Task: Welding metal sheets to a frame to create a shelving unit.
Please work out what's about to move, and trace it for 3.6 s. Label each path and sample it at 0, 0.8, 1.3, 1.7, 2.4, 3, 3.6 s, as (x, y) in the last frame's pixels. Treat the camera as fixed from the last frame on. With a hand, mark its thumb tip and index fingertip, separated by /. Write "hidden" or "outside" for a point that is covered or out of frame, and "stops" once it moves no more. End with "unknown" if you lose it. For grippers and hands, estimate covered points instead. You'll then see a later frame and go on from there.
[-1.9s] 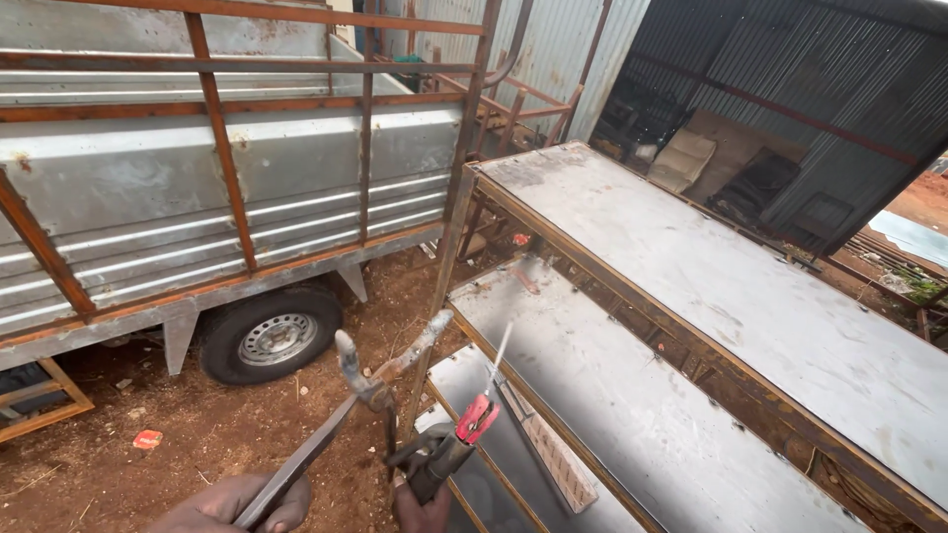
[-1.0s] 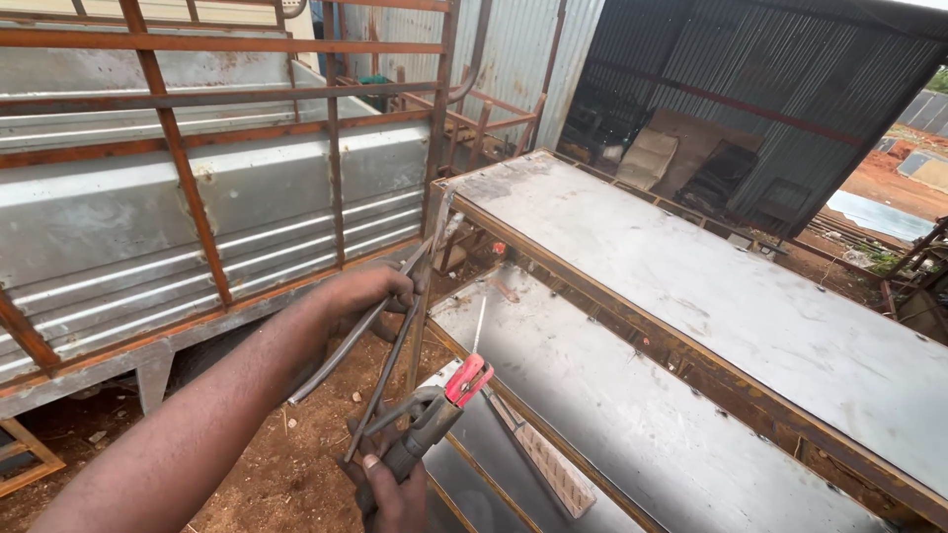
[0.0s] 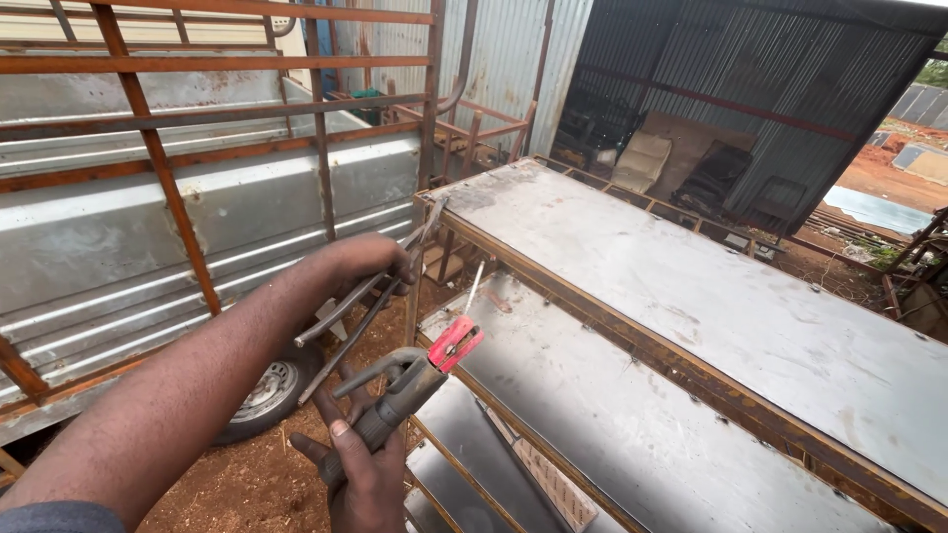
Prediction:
long metal tongs: (376, 293) (358, 281) (366, 293) (368, 290) (367, 290) (362, 291) (377, 280)
red and black welding electrode holder: (409, 392) (518, 411) (578, 253) (524, 227) (524, 216) (547, 221) (704, 334)
left hand: (411, 274)/(410, 281) (374, 287)/(367, 309) (383, 285)/(380, 301) (376, 295)/(376, 304) (376, 292)/(378, 297) (378, 289)/(377, 285) (382, 294)/(382, 301)
right hand: (339, 421)/(353, 399) (483, 465)/(502, 420) (560, 309)/(607, 239) (506, 273)/(539, 213) (508, 263)/(541, 201) (514, 255)/(547, 202) (692, 389)/(735, 319)

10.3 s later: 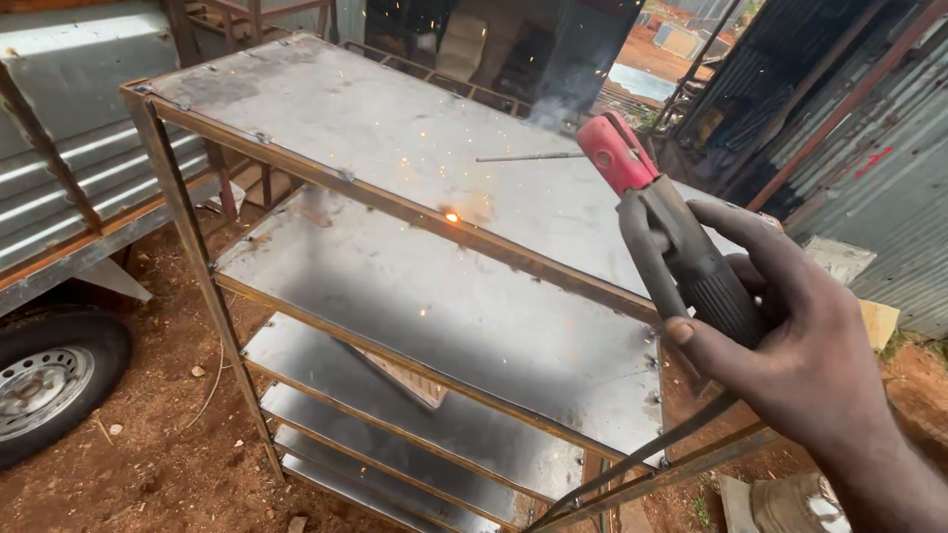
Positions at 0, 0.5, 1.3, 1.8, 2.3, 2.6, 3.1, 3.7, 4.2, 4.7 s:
long metal tongs: hidden hidden (432, 373) (443, 382) (442, 389) (447, 389) (449, 382) (462, 359) (561, 404) (563, 413)
red and black welding electrode holder: (681, 249) (892, 456) (853, 475) (762, 340) (736, 325) (748, 306) (752, 290) (925, 457) outside (876, 413)
right hand: (672, 332)/(704, 220) (864, 532)/(945, 435) outside/(897, 450) (753, 409)/(792, 321) (744, 405)/(779, 311) (743, 389)/(781, 292) (760, 380)/(791, 285) outside outside (862, 493)/(903, 399)

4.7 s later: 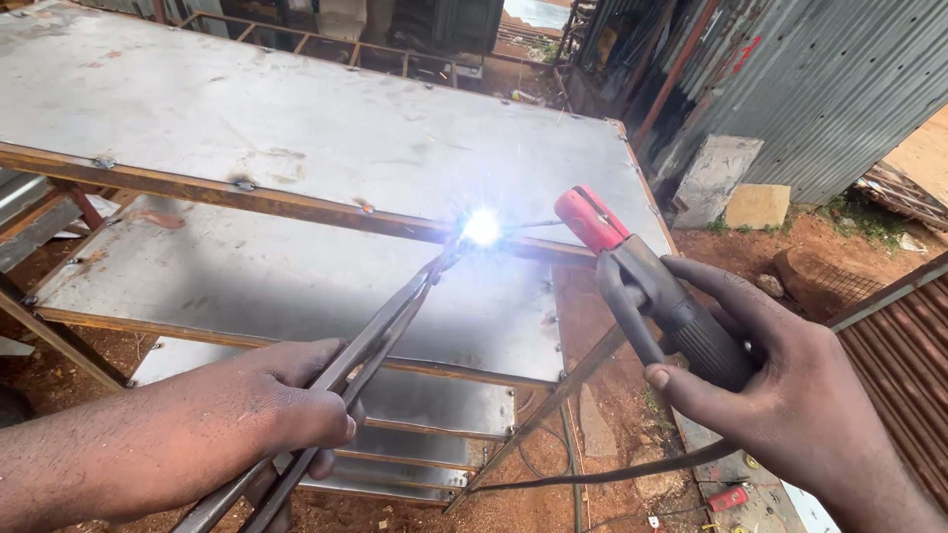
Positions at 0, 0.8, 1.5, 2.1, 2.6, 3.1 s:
long metal tongs: (350, 378) (346, 376) (382, 370) (445, 374) (446, 373) (435, 376)
red and black welding electrode holder: (659, 292) (646, 262) (801, 354) (812, 380) (749, 330) (742, 318)
left hand: (343, 422)/(314, 426) (337, 422)/(317, 423) (343, 485)/(359, 469) (445, 420)/(431, 412) (437, 415)/(411, 429) (426, 419)/(420, 412)
right hand: (647, 371)/(685, 271) (650, 358)/(690, 247) (780, 437)/(846, 328) (785, 465)/(855, 368) (721, 408)/(788, 316) (708, 393)/(783, 298)

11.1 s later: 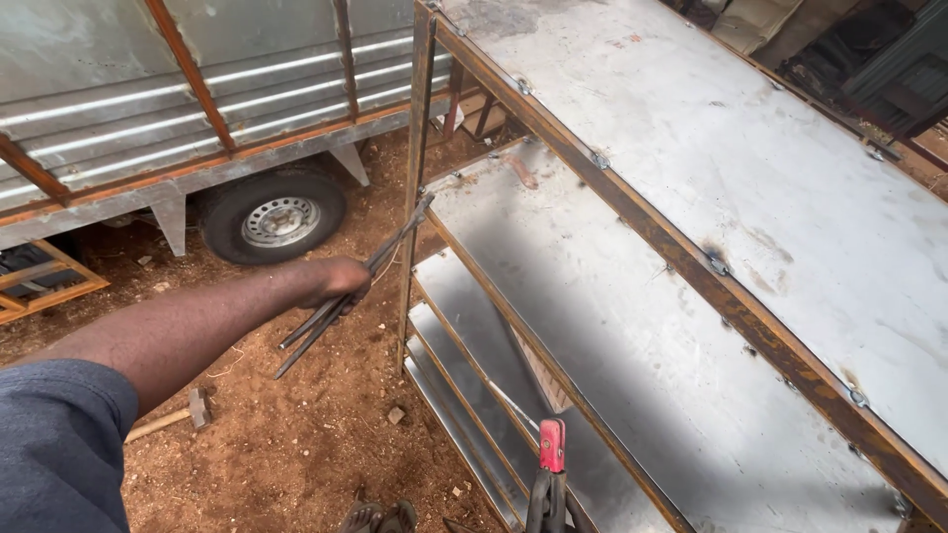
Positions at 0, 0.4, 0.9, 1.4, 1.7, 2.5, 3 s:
red and black welding electrode holder: (551, 489) (482, 286) (450, 267) (452, 267) (445, 262) (427, 251) (493, 289)
left hand: (357, 295)/(357, 297) (365, 299)/(369, 301) (372, 300)/(377, 305) (373, 296)/(374, 306) (370, 298)/(376, 304) (375, 296)/(381, 300) (377, 293)/(379, 296)
right hand: (532, 530)/(576, 485) (454, 322)/(497, 282) (423, 297)/(462, 261) (426, 293)/(466, 260) (416, 298)/(460, 252) (400, 287)/(442, 236) (453, 318)/(506, 287)

